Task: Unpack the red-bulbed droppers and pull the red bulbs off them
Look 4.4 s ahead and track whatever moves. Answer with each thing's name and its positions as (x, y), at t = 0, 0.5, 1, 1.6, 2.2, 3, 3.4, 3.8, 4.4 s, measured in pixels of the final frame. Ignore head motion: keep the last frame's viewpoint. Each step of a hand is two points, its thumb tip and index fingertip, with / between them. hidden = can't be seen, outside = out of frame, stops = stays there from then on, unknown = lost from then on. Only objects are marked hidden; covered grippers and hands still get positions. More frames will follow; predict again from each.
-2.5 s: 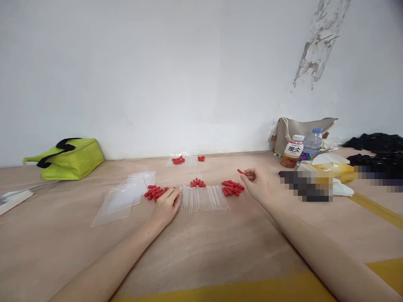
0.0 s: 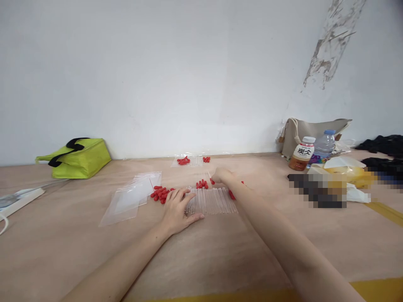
red rubber bulb: (212, 181) (213, 215) (213, 221) (227, 198) (226, 203) (167, 176) hidden hidden hidden
clear glass dropper tube: (210, 175) (204, 212) (204, 220) (192, 192) hidden hidden hidden hidden hidden
red rubber bulb: (197, 185) (197, 185) (197, 185) (197, 185) (197, 185) (197, 185) (197, 185) (197, 185) (190, 178)
left hand: (202, 215)/(197, 196) (195, 209)/(202, 208) (194, 217)/(197, 219) (186, 200)/(194, 194) (220, 211)/(216, 207) (172, 181)/(171, 179) (175, 183)/(170, 185) (197, 181)/(190, 183) (191, 176)/(191, 180)
right hand: (210, 178)/(214, 178) (214, 212)/(218, 214) (215, 219)/(219, 221) (230, 201)/(224, 195) (223, 206)/(227, 204) (223, 206)/(223, 204) stops

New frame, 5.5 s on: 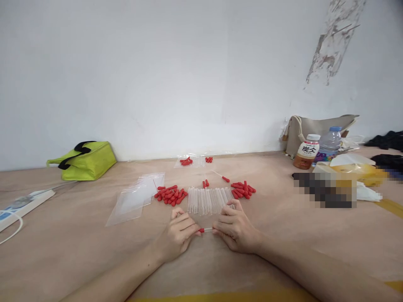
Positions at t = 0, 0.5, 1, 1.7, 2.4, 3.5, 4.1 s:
red rubber bulb: (201, 230) (165, 182) (162, 180) hidden hidden hidden hidden
clear glass dropper tube: (209, 230) (218, 192) (212, 195) hidden hidden hidden hidden
red rubber bulb: (225, 179) (225, 179) (225, 179) (220, 184) (215, 190) (203, 229) (197, 227)
clear glass dropper tube: (217, 174) (217, 174) (217, 174) (218, 173) (235, 180) (212, 229) (215, 227)
left hand: (198, 231)/(201, 233) (165, 186)/(170, 182) (170, 183)/(168, 184) (167, 174)/(167, 177) (209, 188)/(210, 181) (201, 229)/(202, 230) (195, 228)/(199, 229)
right hand: (215, 230)/(219, 233) (224, 196)/(220, 199) (216, 193)/(216, 196) (225, 177)/(225, 174) (219, 187)/(221, 184) (219, 229)/(222, 232) (226, 225)/(227, 228)

